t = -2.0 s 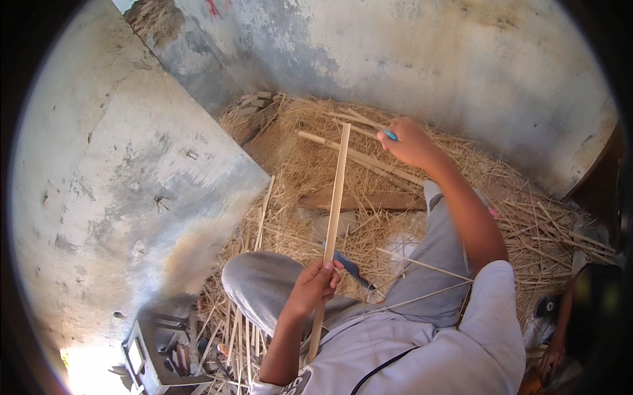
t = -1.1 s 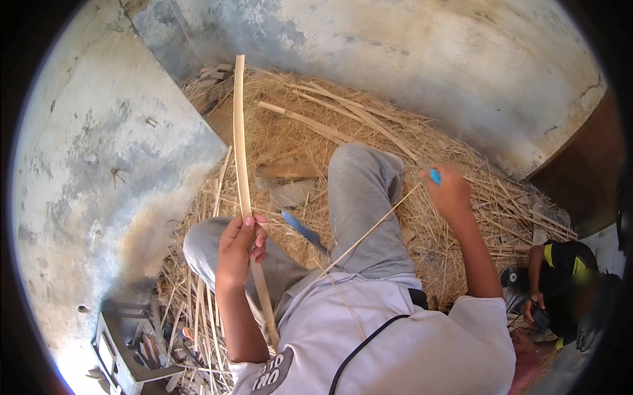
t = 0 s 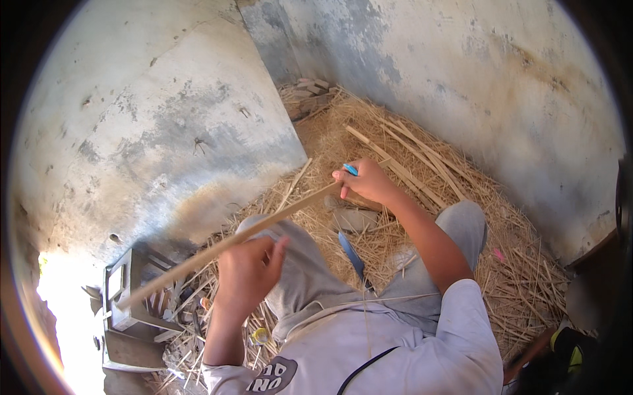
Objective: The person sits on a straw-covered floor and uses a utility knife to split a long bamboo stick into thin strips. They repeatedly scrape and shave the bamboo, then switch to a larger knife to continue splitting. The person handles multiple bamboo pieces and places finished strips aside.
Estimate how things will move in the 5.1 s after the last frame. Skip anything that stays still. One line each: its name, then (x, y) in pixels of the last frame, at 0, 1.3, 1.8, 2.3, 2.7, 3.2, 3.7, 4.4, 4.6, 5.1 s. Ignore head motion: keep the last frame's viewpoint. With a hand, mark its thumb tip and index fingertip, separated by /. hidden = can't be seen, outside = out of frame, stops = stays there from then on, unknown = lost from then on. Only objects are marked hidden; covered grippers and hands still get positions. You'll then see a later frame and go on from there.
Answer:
long flat bamboo strip: (252, 231) (329, 225) (347, 222) (346, 206) (341, 195) (355, 203) (357, 193) (354, 202) (368, 218) (360, 193)
blue utility knife: (360, 175) (361, 208) (395, 148) (395, 155) (369, 182) (401, 146) (394, 153) (393, 152) (415, 145) (388, 172)
left hand: (281, 245)/(267, 259) (335, 238)/(332, 245) (348, 246)/(342, 247) (340, 230)/(348, 243) (333, 211)/(335, 230) (352, 217)/(350, 236) (349, 222)/(345, 242) (355, 226)/(349, 236) (361, 241)/(355, 249) (353, 219)/(356, 235)
right hand: (336, 173)/(342, 184) (356, 200)/(360, 204) (392, 148)/(396, 151) (382, 163)/(385, 166) (357, 184)/(361, 186) (390, 146)/(392, 149) (383, 158)/(386, 160) (388, 147)/(390, 146) (407, 147)/(410, 148) (379, 171)/(384, 174)

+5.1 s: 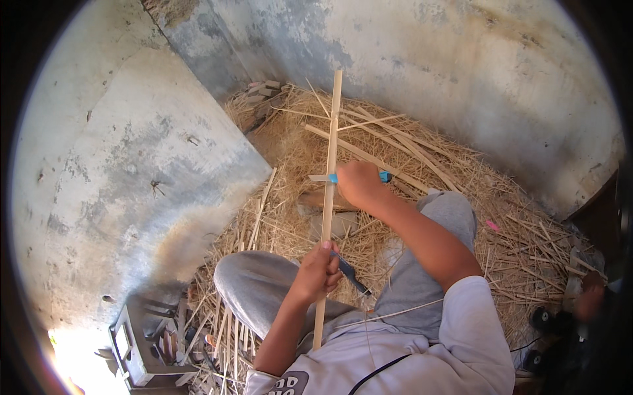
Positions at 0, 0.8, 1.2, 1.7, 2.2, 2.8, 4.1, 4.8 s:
long flat bamboo strip: (327, 212) (339, 229) (342, 218) (263, 215) (281, 239) (241, 226) (250, 195) (242, 190)
blue utility knife: (354, 178) (379, 158) (373, 143) (371, 218) (400, 246) stops
large black knife: (349, 273) (349, 273) (349, 273) (349, 273) (345, 267) (353, 260) (344, 214) (331, 225)
left hand: (326, 243)/(333, 260) (327, 270)/(326, 291) (335, 264)/(333, 285) (272, 223)/(272, 196) (290, 225)/(296, 222) (230, 211)/(270, 215) (227, 177)/(246, 178) (203, 183)/(234, 187)
right hand: (345, 177)/(350, 179) (364, 161)/(368, 163) (361, 146)/(366, 149) (367, 224)/(370, 219) (359, 281)/(362, 278) (362, 269)/(369, 265) (345, 233)/(352, 243) (332, 239)/(338, 245)

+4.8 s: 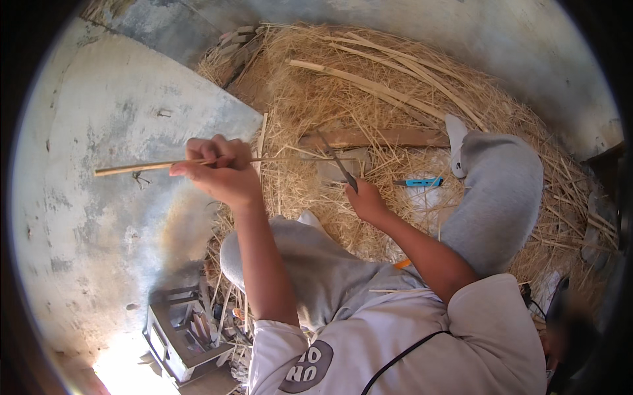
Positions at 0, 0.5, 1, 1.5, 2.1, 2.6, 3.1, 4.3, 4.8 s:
long flat bamboo strip: (220, 161) (222, 169) (231, 155) (229, 154) (243, 154) (242, 156) (239, 156) (239, 173) (242, 137)
blue utility knife: (422, 183) (422, 183) (422, 183) (422, 183) (422, 183) (422, 183) (422, 183) (423, 181) (405, 108)
large black knife: (342, 169) (364, 179) (337, 164) (339, 166) (302, 161) (321, 166) (326, 165) (378, 199) (378, 199)
left hand: (163, 172)/(209, 158) (162, 158)/(190, 171) (185, 131)/(206, 154) (187, 123)/(202, 157) (210, 118)/(218, 158) (205, 124)/(211, 162) (211, 123)/(213, 161) (132, 210)/(162, 209) (152, 214)/(180, 208)
right hand: (345, 185)/(353, 190) (357, 191)/(365, 198) (341, 183)/(350, 191) (347, 185)/(358, 194) (332, 189)/(338, 194) (334, 192)/(341, 199) (344, 191)/(350, 197) (413, 184)/(414, 181) (389, 86)/(386, 96)

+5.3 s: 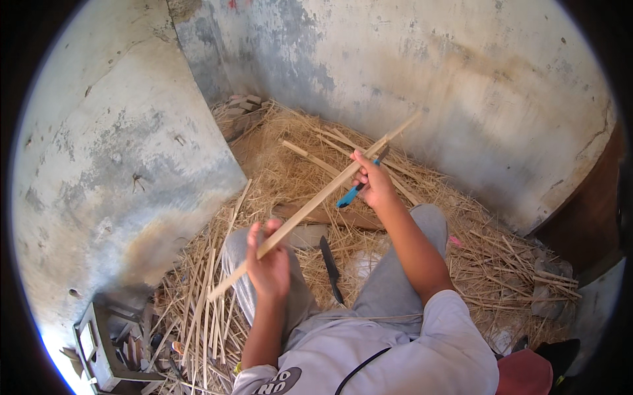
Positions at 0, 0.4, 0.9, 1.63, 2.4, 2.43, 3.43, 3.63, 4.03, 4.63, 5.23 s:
long flat bamboo strip: (316, 200) (333, 196) (312, 207) (305, 226) (318, 242) (317, 237) (311, 233) (308, 223) (304, 231) (305, 233) (315, 240)
blue utility knife: (361, 183) (360, 192) (356, 193) (334, 220) (359, 169) (359, 164) (351, 171) (345, 169) (333, 198) (330, 224) (343, 215)
left hand: (252, 239)/(265, 239) (310, 270)/(290, 252) (308, 255)/(309, 257) (305, 256)/(304, 256) (316, 277)/(314, 273) (315, 276)/(313, 273) (305, 276)/(307, 285) (305, 277)/(306, 284) (301, 280)/(301, 283) (302, 283)/(299, 283) (308, 290)/(306, 290)
right hand: (359, 152)/(353, 157) (346, 159)/(342, 168) (336, 173)/(345, 186) (325, 223)/(327, 223) (352, 171)/(353, 173) (352, 167)/(353, 169) (342, 177)/(344, 179) (339, 176)/(341, 177) (331, 205)/(331, 204) (329, 227)/(329, 224) (340, 221)/(341, 219)

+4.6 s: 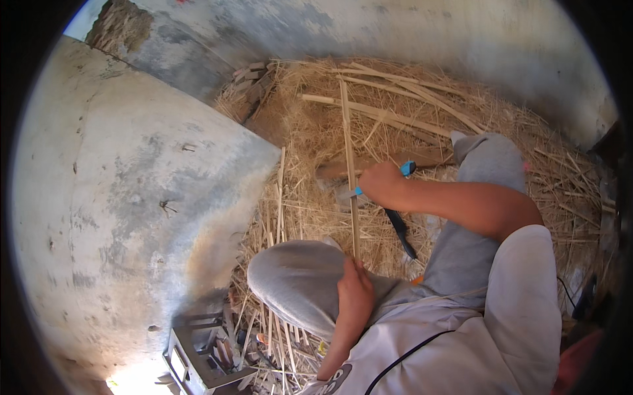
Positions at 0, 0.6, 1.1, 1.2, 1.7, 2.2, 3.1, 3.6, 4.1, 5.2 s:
long flat bamboo strip: (353, 202) (368, 207) (376, 204) (378, 208) (381, 207) (386, 199) (368, 186) (377, 196) (377, 198) (299, 238)
blue utility knife: (381, 181) (394, 166) (403, 177) (407, 164) (416, 139) (421, 115) (406, 135) (416, 113) (412, 133) (440, 225)
large black knife: (400, 227) (400, 227) (400, 227) (400, 227) (400, 227) (400, 227) (400, 227) (400, 227) (400, 227) (398, 212)
left hand: (363, 264)/(361, 263) (371, 269)/(370, 268) (378, 268)/(375, 267) (378, 272)/(374, 270) (378, 268)/(374, 268) (373, 265)/(377, 273) (364, 264)/(372, 273) (370, 267)/(376, 274) (370, 267)/(374, 273) (254, 223)/(312, 228)
right hand: (381, 182)/(380, 178) (392, 172)/(392, 169) (401, 173)/(401, 172) (405, 164)/(405, 161) (406, 155)/(407, 152) (404, 132)/(407, 132) (398, 138)/(401, 139) (404, 122)/(409, 123) (393, 141)/(400, 144) (402, 232)/(408, 233)

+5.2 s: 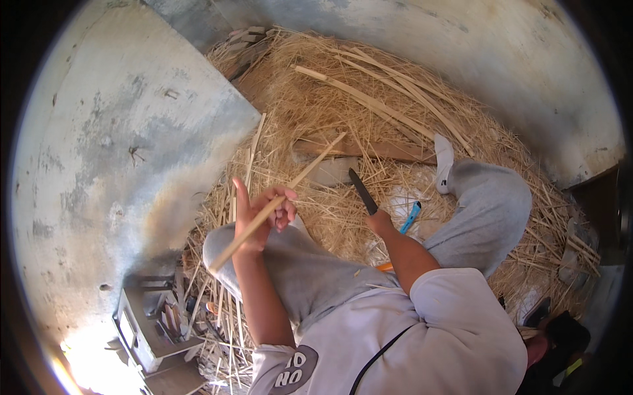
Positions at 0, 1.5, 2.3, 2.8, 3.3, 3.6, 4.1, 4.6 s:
long flat bamboo strip: (275, 202) (228, 151) (218, 162) (220, 159) (227, 154) (234, 150) (229, 160) (224, 159)
large black knife: (367, 198) (320, 177) (293, 174) (309, 163) (346, 190) (328, 181) (314, 177) (305, 172)
left hand: (230, 180)/(289, 195) (184, 124)/(215, 142) (182, 133)/(203, 146) (195, 124)/(205, 154) (239, 122)/(215, 155) (223, 112)/(216, 150) (195, 127)/(204, 159) (202, 119)/(210, 154)
right hand: (368, 219)/(373, 221) (325, 194)/(333, 197) (318, 196)/(325, 195) (321, 188)/(327, 193) (342, 197)/(346, 203) (327, 194)/(333, 198) (316, 194)/(324, 197) (325, 198)/(331, 201)

